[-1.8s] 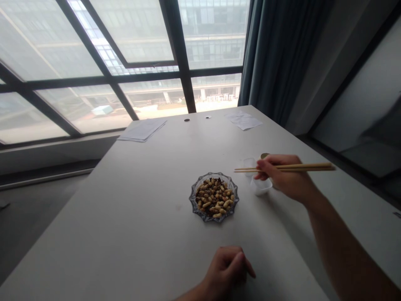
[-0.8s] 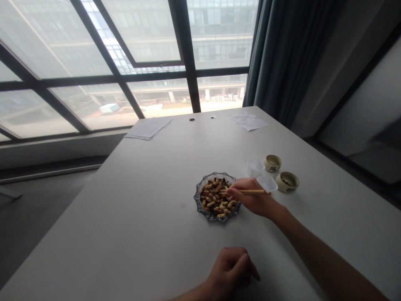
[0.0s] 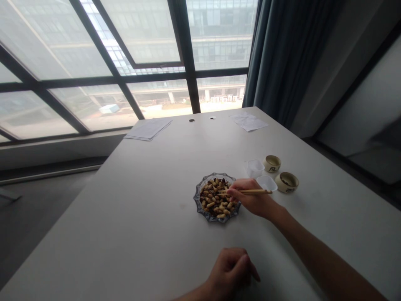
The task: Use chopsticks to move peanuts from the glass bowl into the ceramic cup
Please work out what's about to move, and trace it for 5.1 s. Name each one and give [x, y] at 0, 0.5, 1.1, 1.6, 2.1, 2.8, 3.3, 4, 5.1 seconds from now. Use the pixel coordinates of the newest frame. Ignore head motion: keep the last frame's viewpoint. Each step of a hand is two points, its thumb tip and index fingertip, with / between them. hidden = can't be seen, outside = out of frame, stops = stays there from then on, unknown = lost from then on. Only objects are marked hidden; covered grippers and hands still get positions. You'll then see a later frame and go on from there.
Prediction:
pair of wooden chopsticks: [248, 191] [250, 189] [250, 189] [250, 189] [248, 189] [249, 185] [280, 175] [332, 160] [247, 190]
right hand: [225, 190]/[230, 200] [228, 188]/[232, 197] [230, 185]/[236, 198] [228, 189]/[232, 199] [229, 187]/[233, 198] [231, 184]/[234, 191] unknown

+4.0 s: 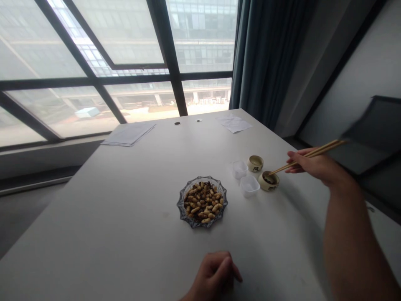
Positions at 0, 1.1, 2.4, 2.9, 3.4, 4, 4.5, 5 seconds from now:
pair of wooden chopsticks: [305, 158] [229, 192] [300, 161] [287, 162] [295, 157] [235, 190] [236, 186] [306, 158]
right hand: [286, 154]/[291, 157] [209, 196]/[213, 201] [277, 159]/[283, 162] [269, 162]/[273, 165] [266, 153]/[269, 159] [213, 192]/[220, 201] [216, 183]/[222, 196] [280, 152]/[282, 161]

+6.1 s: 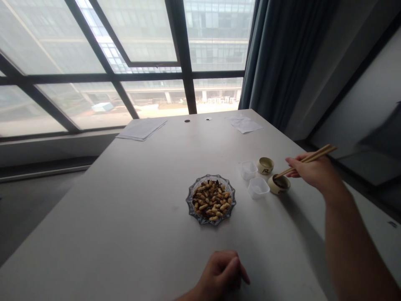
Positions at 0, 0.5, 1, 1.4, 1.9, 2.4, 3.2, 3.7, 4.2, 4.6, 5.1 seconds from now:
pair of wooden chopsticks: [305, 161] [297, 163] [299, 164] [304, 160] [246, 188] [248, 186] [245, 188] [248, 185] [251, 186] [251, 187] [247, 188]
right hand: [283, 161]/[290, 162] [279, 162]/[284, 168] [281, 163]/[285, 167] [279, 152]/[281, 161] [227, 186]/[232, 198] [230, 183]/[234, 195] [227, 183]/[233, 196] [229, 182]/[234, 195] [231, 182]/[237, 196] [230, 185]/[235, 196] [227, 190]/[233, 199]

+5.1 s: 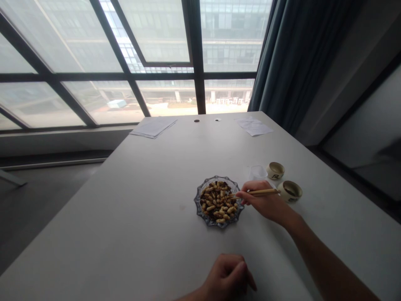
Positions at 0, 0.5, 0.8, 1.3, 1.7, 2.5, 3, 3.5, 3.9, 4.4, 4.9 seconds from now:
pair of wooden chopsticks: [257, 193] [260, 191] [257, 192] [257, 193] [347, 176] [320, 173] [255, 195] [257, 192] [330, 172] [316, 170] [307, 174]
right hand: [237, 193]/[242, 203] [238, 188]/[244, 200] [235, 191]/[240, 202] [237, 188]/[245, 203] [305, 166]/[308, 178] [284, 164]/[284, 173] [232, 192]/[240, 204] [237, 187]/[244, 201] [297, 165]/[298, 172] [294, 167]/[297, 172] [275, 167]/[276, 177]

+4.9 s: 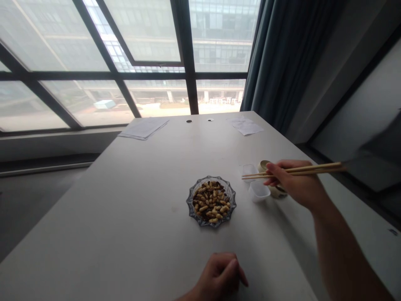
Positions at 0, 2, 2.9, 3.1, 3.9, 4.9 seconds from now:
pair of wooden chopsticks: [293, 171] hidden [244, 194] [244, 193] [249, 189] [326, 170]

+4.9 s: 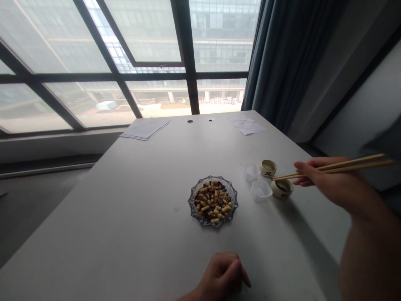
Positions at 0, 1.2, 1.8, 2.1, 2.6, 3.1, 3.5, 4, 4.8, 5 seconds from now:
pair of wooden chopsticks: [329, 169] [248, 195] [246, 193] [249, 193] [329, 166] [312, 163] [255, 194] [249, 194] [241, 200] [242, 200]
right hand: [291, 163]/[294, 173] [228, 199]/[232, 206] [226, 194]/[235, 205] [228, 193]/[238, 205] [296, 162]/[300, 169] [287, 161]/[292, 167] [232, 191]/[236, 201] [227, 193]/[233, 204] [220, 198]/[224, 208] [220, 198]/[225, 208]

